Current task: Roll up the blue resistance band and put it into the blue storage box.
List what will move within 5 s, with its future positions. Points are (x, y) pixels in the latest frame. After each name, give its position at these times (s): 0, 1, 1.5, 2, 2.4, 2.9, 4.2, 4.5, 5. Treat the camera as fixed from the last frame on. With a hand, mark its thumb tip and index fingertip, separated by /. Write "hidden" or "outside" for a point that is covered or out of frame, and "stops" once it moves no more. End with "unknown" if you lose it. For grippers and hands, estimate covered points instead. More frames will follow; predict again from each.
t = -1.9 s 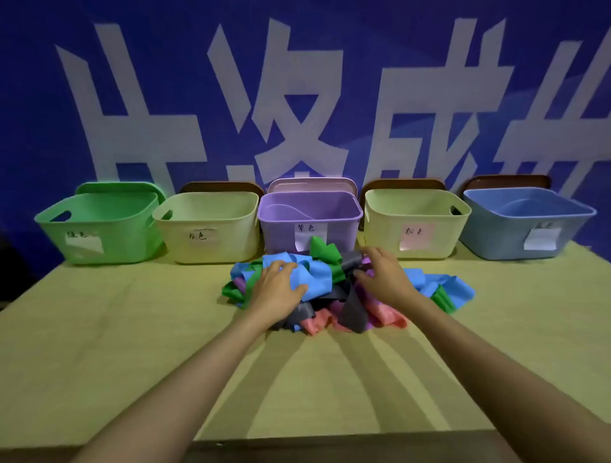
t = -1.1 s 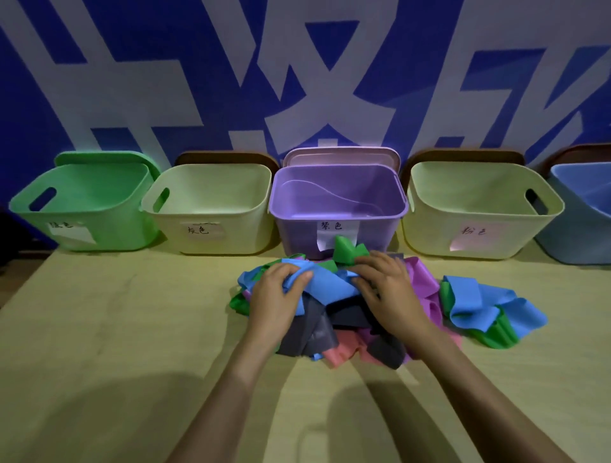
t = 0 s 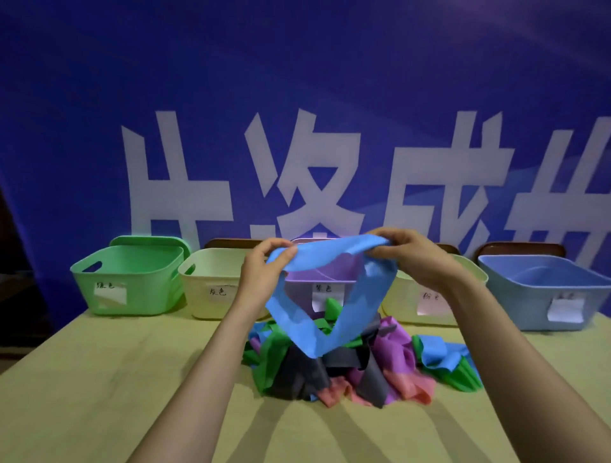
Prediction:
blue resistance band: (327, 254) (337, 281) (354, 274) (334, 284) (341, 279) (345, 274) (345, 311) (348, 288) (343, 434)
left hand: (294, 247)/(294, 248) (295, 269)/(295, 283) (309, 259)/(314, 241) (334, 241)/(330, 219) (342, 234)/(335, 214) (354, 292)/(349, 292) (344, 291)/(336, 271) (351, 254)/(355, 254) (343, 367)/(339, 369)
right hand: (365, 252)/(355, 245) (399, 252)/(397, 262) (393, 267)/(391, 269) (365, 258)/(361, 259) (350, 235)/(350, 234) (380, 234)/(378, 236) (363, 271)/(361, 267) (368, 231)/(363, 228) (346, 344)/(346, 342)

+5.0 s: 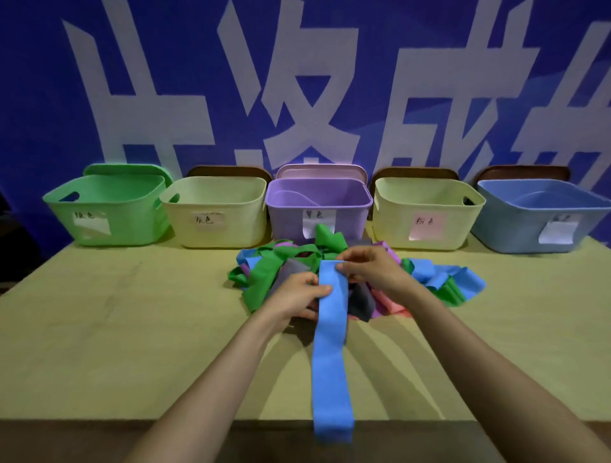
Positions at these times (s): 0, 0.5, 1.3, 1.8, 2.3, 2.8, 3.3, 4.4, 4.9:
blue resistance band: (330, 344) (335, 348) (333, 337) (338, 337) (338, 335) (340, 334) (339, 332) (341, 336) (342, 337)
left hand: (332, 287)/(328, 289) (334, 270)/(335, 268) (340, 253)/(345, 259) (340, 260)/(345, 255) (338, 268)/(345, 253) (341, 269)/(340, 261) (336, 262)/(341, 253) (342, 271)/(341, 264) (344, 278)/(338, 268)
right hand: (335, 267)/(335, 264) (344, 265)/(343, 262) (342, 262)/(340, 253) (349, 262)/(349, 257) (350, 269)/(358, 254) (347, 267)/(359, 249) (343, 279)/(348, 257) (344, 280)/(347, 262) (351, 267)/(352, 263)

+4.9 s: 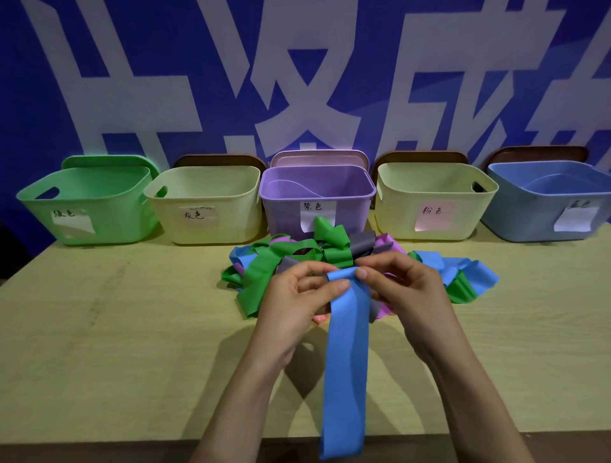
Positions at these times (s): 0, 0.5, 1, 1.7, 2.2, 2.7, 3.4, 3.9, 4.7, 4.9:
blue resistance band: (347, 351) (343, 351) (351, 352) (351, 334) (345, 332) (351, 329) (346, 314) (348, 312) stops
left hand: (347, 282)/(341, 272) (341, 276)/(345, 272) (345, 286)/(336, 273) (353, 282)/(343, 275) (339, 281)/(331, 276) (348, 286)/(337, 255) (343, 277)/(342, 270) (346, 281)/(335, 256) (344, 281)/(343, 269) (344, 282)/(341, 254)
right hand: (355, 271)/(356, 267) (350, 295)/(356, 250) (361, 286)/(358, 275) (362, 289)/(363, 271) (353, 300)/(352, 260) (362, 273)/(357, 274) (352, 292)/(355, 254) (359, 275)/(355, 272) (349, 297)/(351, 266) (357, 276)/(351, 271)

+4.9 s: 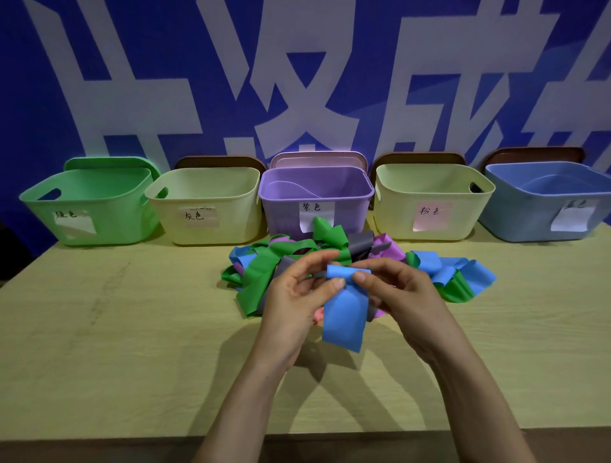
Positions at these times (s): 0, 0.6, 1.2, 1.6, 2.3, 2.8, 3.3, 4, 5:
blue resistance band: (346, 305) (350, 299) (347, 301) (354, 293) (351, 287) (349, 285) (355, 278) (374, 279) (488, 129)
left hand: (341, 280)/(338, 252) (346, 281)/(343, 265) (342, 281)/(340, 265) (350, 287)/(343, 265) (339, 274)/(339, 265) (340, 289)/(340, 261) (346, 288)/(341, 268) (371, 294)/(361, 282) (483, 144)/(476, 140)
right hand: (354, 274)/(348, 269) (355, 288)/(359, 271) (354, 277)/(350, 269) (363, 269)/(357, 263) (353, 287)/(354, 252) (354, 273)/(351, 274) (360, 285)/(361, 268) (376, 284)/(387, 251) (486, 130)/(494, 126)

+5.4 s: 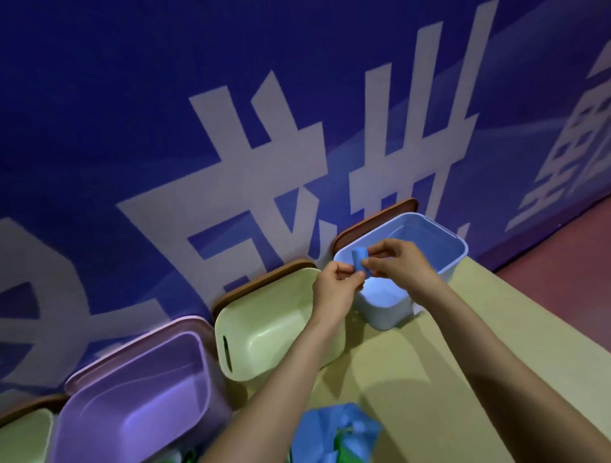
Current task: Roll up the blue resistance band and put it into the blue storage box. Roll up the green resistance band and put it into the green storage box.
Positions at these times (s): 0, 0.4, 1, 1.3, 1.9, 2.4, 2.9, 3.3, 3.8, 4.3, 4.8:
blue resistance band: (360, 261) (371, 260) (362, 291) (362, 292) (363, 287) hidden hidden hidden hidden hidden hidden
blue resistance band: (329, 432) (329, 432) (329, 432) (329, 432) (329, 432) (329, 432) (329, 432) (329, 432) (329, 432) outside outside
green resistance band: (346, 450) (346, 450) (346, 450) (346, 450) (346, 450) (346, 450) (346, 450) (346, 450) (346, 450) outside outside
left hand: (362, 276)/(358, 274) (360, 269)/(363, 274) (368, 259)/(356, 276) (366, 257)/(352, 274) (369, 257)/(366, 259) (197, 450)/(201, 436) outside outside outside outside outside
right hand: (363, 261)/(365, 254) (371, 258)/(374, 258) (363, 286)/(367, 289) (363, 284)/(366, 287) (384, 246)/(383, 239) (261, 413)/(251, 394) outside outside (315, 455)/(309, 410) outside outside

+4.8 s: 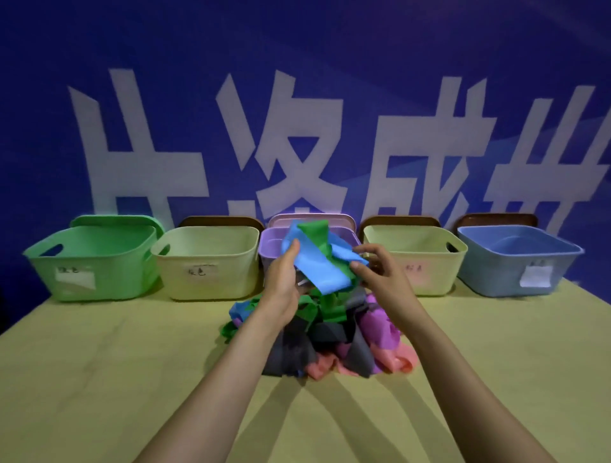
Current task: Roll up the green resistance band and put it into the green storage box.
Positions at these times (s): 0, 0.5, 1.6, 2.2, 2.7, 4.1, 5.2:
blue resistance band: (320, 263) (337, 250) (320, 234) (330, 299) (340, 291) (320, 308) (318, 289)
green resistance band: (320, 239) (316, 283) (293, 283) (308, 284) (330, 264) (321, 273) (285, 257)
left hand: (300, 242)/(313, 244) (303, 268)/(305, 271) (281, 226)/(282, 220) (293, 242)/(283, 242) (320, 255)/(313, 263) (327, 274)/(316, 258) (269, 249)/(272, 250)
right hand: (351, 263)/(352, 255) (350, 230)/(346, 236) (361, 225)/(354, 221) (323, 262)/(324, 261) (326, 237)/(329, 236) (319, 240)/(330, 259) (339, 246)/(338, 246)

